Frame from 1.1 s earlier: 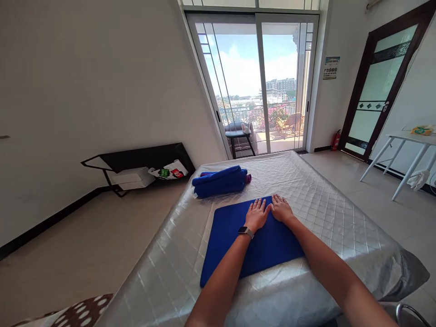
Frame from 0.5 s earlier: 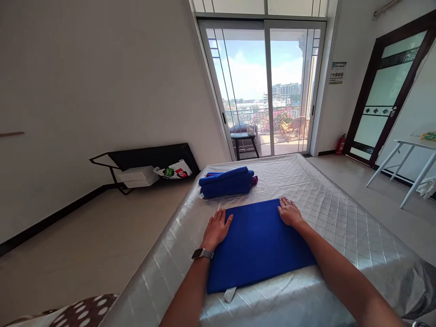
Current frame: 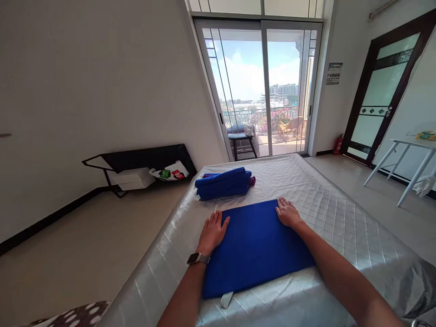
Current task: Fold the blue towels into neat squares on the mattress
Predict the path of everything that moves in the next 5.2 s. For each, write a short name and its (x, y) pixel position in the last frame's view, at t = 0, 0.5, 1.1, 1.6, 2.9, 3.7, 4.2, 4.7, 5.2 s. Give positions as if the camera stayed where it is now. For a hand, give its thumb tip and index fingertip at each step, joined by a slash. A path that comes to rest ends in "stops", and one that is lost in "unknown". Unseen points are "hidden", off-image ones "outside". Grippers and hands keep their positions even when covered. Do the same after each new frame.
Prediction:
left hand: (228, 218)/(221, 211) (270, 207)/(265, 200) (233, 216)/(225, 210) (232, 217)/(225, 210) (248, 230)/(239, 220) (228, 234)/(218, 225) (294, 238)/(289, 223) (231, 260)/(223, 242) (233, 264)/(223, 244)
right hand: (276, 206)/(277, 198) (276, 207)/(276, 198) (276, 206)/(277, 198) (276, 208)/(278, 199) (276, 213)/(279, 203) (283, 238)/(287, 223) (289, 241)/(285, 224) (284, 240)/(286, 224) (280, 227)/(282, 213)

